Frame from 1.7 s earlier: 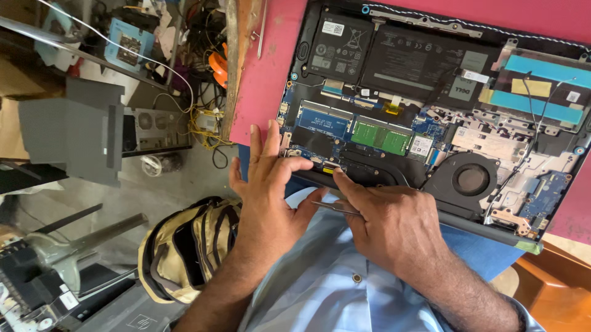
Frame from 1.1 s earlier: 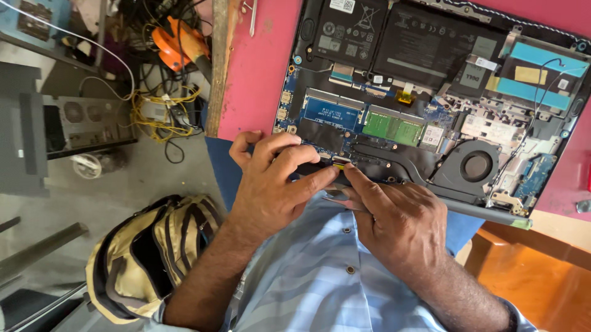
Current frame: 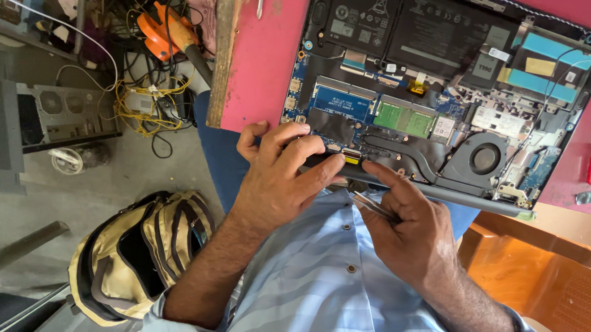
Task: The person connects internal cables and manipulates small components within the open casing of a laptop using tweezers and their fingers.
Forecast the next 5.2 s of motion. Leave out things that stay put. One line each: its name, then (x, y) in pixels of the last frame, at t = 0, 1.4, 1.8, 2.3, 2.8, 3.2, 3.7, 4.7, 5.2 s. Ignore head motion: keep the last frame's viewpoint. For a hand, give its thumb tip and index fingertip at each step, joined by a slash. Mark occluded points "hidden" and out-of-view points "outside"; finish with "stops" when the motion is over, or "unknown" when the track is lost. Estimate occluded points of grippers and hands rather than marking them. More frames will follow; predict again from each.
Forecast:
metal tweezers: (373, 207) (368, 205) (357, 198) (355, 196) (360, 207) (377, 205) (401, 162) (361, 194) (355, 191)
ribbon cable with yellow tab: (352, 160) (362, 159) (361, 156) (363, 155) (364, 157) (366, 157) (363, 157) (354, 158) (351, 158)
left hand: (341, 182)/(341, 161) (346, 176)/(341, 163) (340, 176)/(355, 164) (341, 174)/(359, 157) (335, 180)/(361, 154) (333, 179)/(360, 157) (337, 177)/(358, 158) (344, 179)/(348, 156) (348, 180)/(333, 165)
right hand: (363, 209)/(372, 164) (356, 192)/(375, 165) (358, 185)/(372, 159) (366, 188)/(370, 157) (363, 192)/(372, 162) (369, 188)/(380, 168) (418, 174)/(416, 153) (352, 186)/(355, 163) (356, 183)/(355, 160)

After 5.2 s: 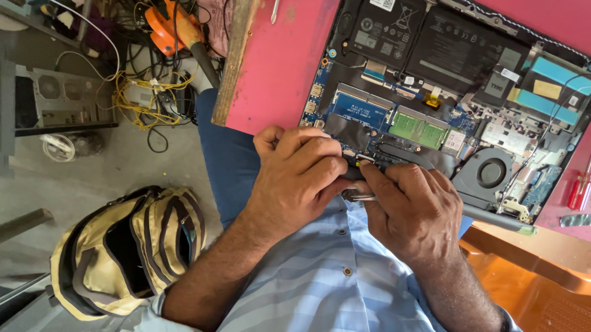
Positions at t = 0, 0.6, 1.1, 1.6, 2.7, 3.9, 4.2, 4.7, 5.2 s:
metal tweezers: (361, 196) (404, 173) (394, 172) (387, 167) (378, 174) stops
left hand: (355, 185)/(342, 169) (354, 187)/(346, 162) (354, 188)/(344, 164) (354, 188)/(344, 164) (355, 189)/(346, 163) (353, 189)/(343, 166) (354, 189)/(344, 166) (362, 194)/(349, 164) (371, 191)/(352, 161)
right hand: (361, 189)/(363, 165) (390, 184)/(396, 149) (416, 182)/(412, 168) (411, 187)/(408, 171) (394, 179)/(394, 173) (390, 177)/(393, 166) stops

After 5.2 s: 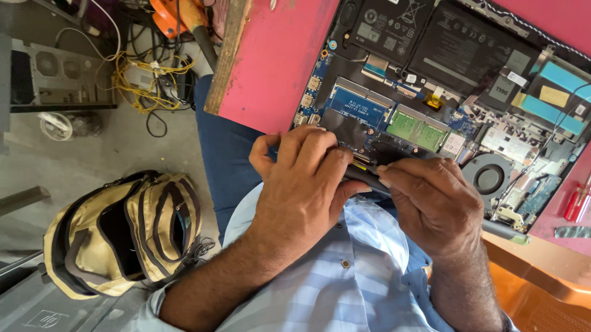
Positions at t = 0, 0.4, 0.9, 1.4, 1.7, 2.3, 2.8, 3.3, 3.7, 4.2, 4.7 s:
metal tweezers: (373, 171) (370, 171) (371, 169) (370, 168) (367, 170) (379, 179) (388, 175) (369, 174) (366, 175) (362, 177) (368, 174)
left hand: (364, 190)/(347, 158) (363, 187)/(344, 161) (366, 188)/(346, 160) (367, 196)/(344, 161) (359, 188)/(340, 160) (358, 191)/(336, 155) (357, 193)/(333, 157) (353, 195)/(328, 158) (352, 192)/(326, 158) (351, 192)/(330, 157) (343, 185)/(335, 160)
right hand: (384, 175)/(385, 169) (385, 180)/(384, 173) (384, 180)/(382, 171) (382, 179)/(381, 169) (379, 179)/(379, 171) (392, 191)/(394, 177) (409, 189)/(406, 172) (388, 189)/(378, 172) (381, 182)/(377, 178) (374, 181)/(375, 180) (379, 180)/(379, 178)

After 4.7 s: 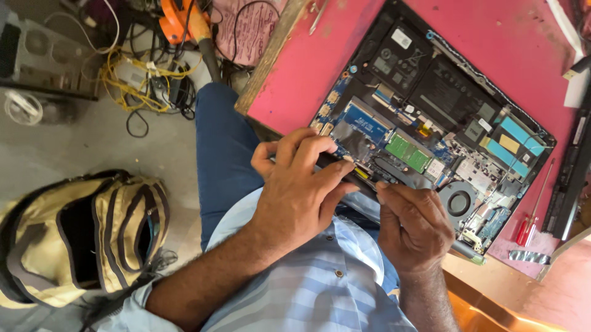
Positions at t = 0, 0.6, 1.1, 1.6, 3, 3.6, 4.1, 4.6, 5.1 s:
metal tweezers: (372, 183) (368, 185) (388, 221) (366, 213) (375, 216) (373, 214) (371, 211) (373, 205) (366, 210)
left hand: (353, 189)/(350, 166) (351, 188)/(349, 166) (353, 191)/(348, 168) (353, 193)/(342, 157) (352, 194)/(338, 158) (353, 191)/(349, 166) (349, 187)/(340, 162) stops
right hand: (380, 189)/(383, 187) (379, 196)/(380, 188) (374, 200)/(387, 190) (372, 194)/(372, 184) (367, 181)/(370, 182) (363, 178)/(368, 180) (362, 181)/(365, 178) (365, 181)/(366, 176) (363, 191)/(361, 177)

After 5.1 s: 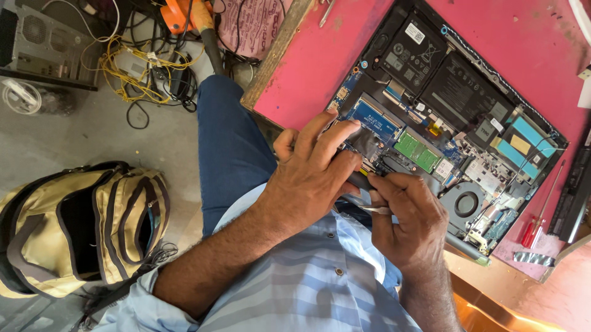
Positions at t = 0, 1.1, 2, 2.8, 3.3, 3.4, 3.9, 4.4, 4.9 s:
metal tweezers: (377, 210) (375, 213) (377, 214) (396, 206) (376, 217) (377, 215) (378, 218) stops
left hand: (361, 187)/(354, 161) (350, 190)/(363, 179) (351, 190)/(361, 176) (353, 192)/(352, 160) (354, 192)/(350, 166) (353, 191)/(351, 167) (349, 188)/(349, 165) (349, 184)/(348, 163) (351, 187)/(354, 168)
right hand: (373, 191)/(373, 177) (383, 204)/(398, 191) (372, 203)/(392, 194) (374, 207)/(387, 192) (366, 201)/(375, 194) (368, 201)/(377, 193) (365, 203)/(375, 192) (366, 206)/(377, 191) (366, 204)/(381, 195)

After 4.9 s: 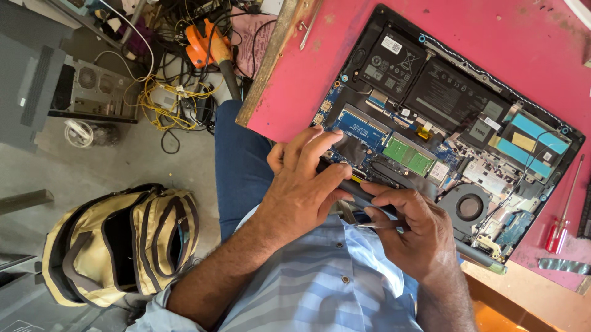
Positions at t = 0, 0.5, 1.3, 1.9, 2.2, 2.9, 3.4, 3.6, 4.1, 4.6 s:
metal tweezers: (380, 225) (380, 222) (375, 216) (375, 214) (374, 210) (374, 208) (374, 209) (372, 210) stops
right hand: (369, 210)/(382, 200) (369, 210)/(381, 194) (364, 200)/(375, 177) (364, 200)/(368, 180) (368, 203)/(366, 180) (368, 201)/(369, 184) (373, 203)/(369, 183) (374, 203)/(368, 183) (374, 202)/(366, 182) (374, 202)/(363, 180)

